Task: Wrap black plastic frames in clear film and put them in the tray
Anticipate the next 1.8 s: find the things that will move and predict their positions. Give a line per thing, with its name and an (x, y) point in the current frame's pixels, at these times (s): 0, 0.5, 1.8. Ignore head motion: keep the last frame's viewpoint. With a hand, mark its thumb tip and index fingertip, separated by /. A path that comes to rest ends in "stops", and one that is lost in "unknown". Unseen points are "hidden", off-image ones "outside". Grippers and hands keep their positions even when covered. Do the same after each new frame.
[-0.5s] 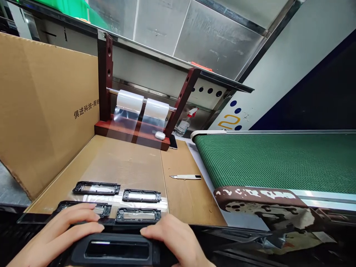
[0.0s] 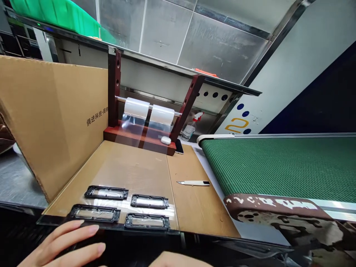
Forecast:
black plastic frame: (124, 198) (122, 174) (114, 177)

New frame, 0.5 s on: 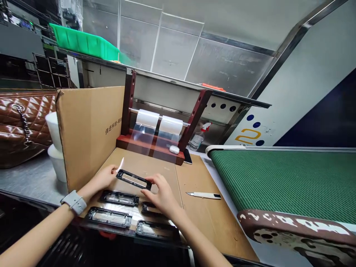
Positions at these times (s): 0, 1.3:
black plastic frame: (133, 180) (126, 183)
right hand: (144, 190)/(145, 181) (135, 191)/(136, 181)

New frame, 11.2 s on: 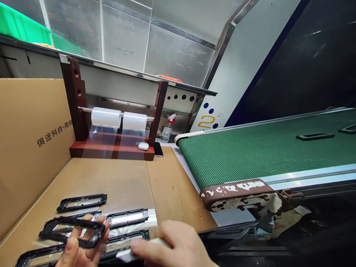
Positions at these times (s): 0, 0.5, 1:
white utility knife: (144, 250) (185, 193) (180, 192)
right hand: (148, 245)/(134, 234) (163, 198)/(157, 189) (151, 225)/(145, 211)

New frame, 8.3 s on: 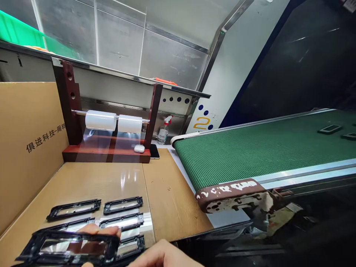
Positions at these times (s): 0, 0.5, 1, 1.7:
black plastic frame: hidden hidden (98, 222) (86, 191)

